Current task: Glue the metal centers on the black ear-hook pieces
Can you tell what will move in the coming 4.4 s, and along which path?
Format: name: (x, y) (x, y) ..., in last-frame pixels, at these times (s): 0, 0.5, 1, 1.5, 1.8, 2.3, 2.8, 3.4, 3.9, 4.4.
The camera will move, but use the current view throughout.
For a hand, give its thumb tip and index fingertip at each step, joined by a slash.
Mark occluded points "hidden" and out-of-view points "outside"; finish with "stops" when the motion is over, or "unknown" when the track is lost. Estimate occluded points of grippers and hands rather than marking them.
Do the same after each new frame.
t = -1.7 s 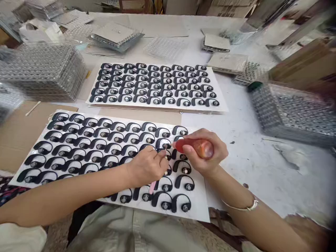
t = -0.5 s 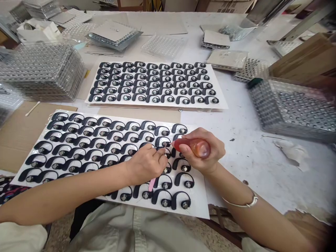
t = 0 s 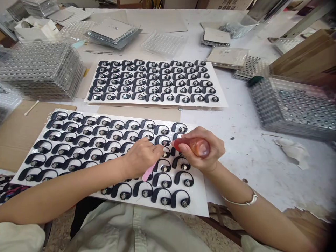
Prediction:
red glue squeeze bottle: (191, 146) (191, 147) (192, 138) (192, 137) (192, 139) (191, 143) (190, 146) (191, 146) (231, 145) (213, 153)
pink pick tool: (150, 170) (150, 162) (147, 152) (147, 150) (145, 147) (145, 147) (145, 146) (145, 147) (95, 157) (67, 159)
left hand: (162, 150)/(160, 153) (159, 151)/(161, 151) (159, 149)/(160, 149) (158, 148)/(160, 149) (158, 148)/(159, 148) (158, 148)/(160, 148) (157, 148)/(160, 147) (158, 148)/(160, 148) (114, 147)/(115, 146) (86, 147)/(86, 144)
right hand: (178, 144)/(187, 138) (178, 144)/(186, 139) (185, 131)/(190, 132) (186, 130)/(190, 132) (184, 133)/(189, 132) (183, 139)/(188, 134) (180, 145)/(185, 137) (179, 144)/(184, 139) (242, 125)/(232, 133) (223, 135)/(214, 143)

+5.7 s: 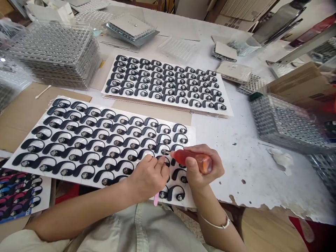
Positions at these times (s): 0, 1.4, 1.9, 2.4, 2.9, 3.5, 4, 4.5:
red glue squeeze bottle: (191, 160) (189, 161) (190, 162) (196, 164) (192, 162) (193, 163) stops
pink pick tool: (156, 197) (157, 197) (157, 197) (157, 196) (156, 196) (154, 178) (151, 163) (150, 160)
left hand: (166, 165)/(162, 171) (163, 166)/(162, 172) (166, 166)/(163, 170) (162, 165)/(162, 171) (162, 164)/(162, 171) (156, 166)/(161, 165) (159, 159)/(162, 158) (158, 159)/(162, 158)
right hand: (185, 156)/(192, 150) (178, 158)/(189, 151) (180, 158)/(190, 152) (189, 161)/(199, 155) (183, 157)/(192, 152) (183, 157)/(193, 153) stops

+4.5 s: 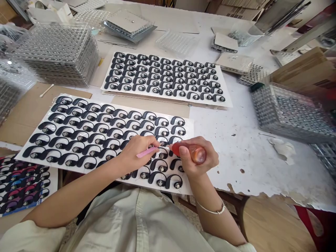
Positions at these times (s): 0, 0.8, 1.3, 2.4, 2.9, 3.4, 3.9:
red glue squeeze bottle: (188, 152) (187, 151) (186, 152) (182, 166) (181, 167) (179, 166) (214, 160)
pink pick tool: (149, 151) (147, 146) (147, 145) (147, 145) (146, 145) (146, 146) (144, 147)
right hand: (178, 146)/(186, 143) (179, 147)/(186, 143) (176, 148)/(184, 142) (172, 166)/(180, 156) (169, 168)/(178, 157) (169, 168)/(176, 158) (211, 160)/(221, 149)

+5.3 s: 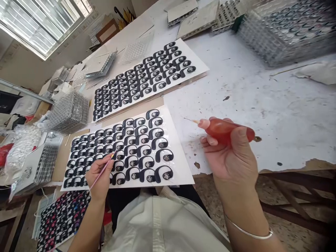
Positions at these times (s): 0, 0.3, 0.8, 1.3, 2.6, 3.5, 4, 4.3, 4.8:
red glue squeeze bottle: (227, 131) (219, 129) (177, 125) (150, 149) (145, 155) (148, 154) (156, 154) (165, 163) (159, 164)
pink pick tool: (101, 172) (116, 185) (138, 189) (144, 199) (146, 200) (144, 200) stops
left hand: (113, 160)/(110, 159) (129, 166)/(127, 164) (141, 167)/(144, 168) (142, 166)/(146, 174) (144, 166)/(147, 173) (143, 166)/(146, 173) (140, 166)/(145, 175) (141, 168)/(145, 172) (142, 167)/(144, 172)
right hand: (240, 127)/(219, 128) (216, 131)/(212, 121) (180, 118)/(175, 113) (145, 149)/(147, 141) (142, 154)/(141, 147) (143, 152)/(144, 146) (150, 153)/(157, 140) (160, 164)/(163, 153) (156, 164)/(155, 155)

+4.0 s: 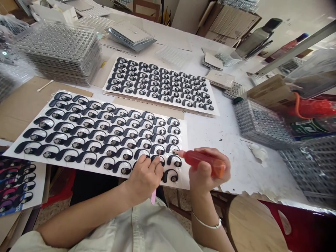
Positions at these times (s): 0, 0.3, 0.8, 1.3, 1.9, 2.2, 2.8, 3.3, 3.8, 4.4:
red glue squeeze bottle: (204, 163) (191, 170) (185, 169) (184, 170) (186, 171) (186, 172) (186, 174) (186, 174) (188, 159) (186, 160)
pink pick tool: (154, 196) (153, 195) (153, 195) (153, 194) (153, 194) (151, 190) (148, 180) (147, 177) (143, 169) (137, 167)
left hand: (158, 163)/(158, 172) (160, 165)/(159, 170) (159, 164)/(158, 169) (160, 164)/(159, 170) (159, 164)/(158, 170) (156, 163)/(158, 169) (154, 163)/(157, 165) (152, 161)/(158, 161) (153, 159)/(156, 161) (152, 160)/(153, 159)
right hand: (201, 161)/(206, 151) (184, 169)/(192, 161) (177, 167)/(186, 161) (176, 166)/(184, 161) (178, 167)/(186, 163) (178, 169)/(186, 165) (178, 170)/(187, 166) (178, 170)/(187, 165) (187, 155)/(184, 155) (187, 155)/(185, 155)

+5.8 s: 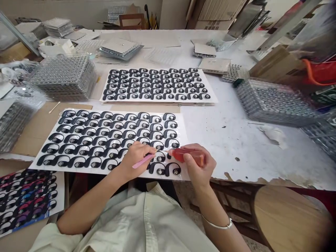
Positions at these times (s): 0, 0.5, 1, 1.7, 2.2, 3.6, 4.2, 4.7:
red glue squeeze bottle: (187, 156) (184, 155) (183, 157) (178, 163) (178, 166) (210, 143) (188, 157) (181, 160)
pink pick tool: (144, 160) (144, 158) (143, 159) (138, 157) (138, 158) (137, 179) (150, 190) (153, 193)
left hand: (154, 154)/(155, 155) (153, 153)/(154, 154) (153, 154)/(154, 156) (150, 150)/(150, 151) (150, 150)/(150, 151) (145, 160)/(148, 161) (156, 164)/(157, 169) (159, 165)/(157, 171)
right hand: (184, 153)/(185, 149) (180, 153)/(183, 149) (179, 155)/(181, 149) (171, 164)/(176, 155) (170, 165)/(175, 157) (218, 141)/(207, 142) (188, 156)/(190, 149) (174, 157)/(179, 151)

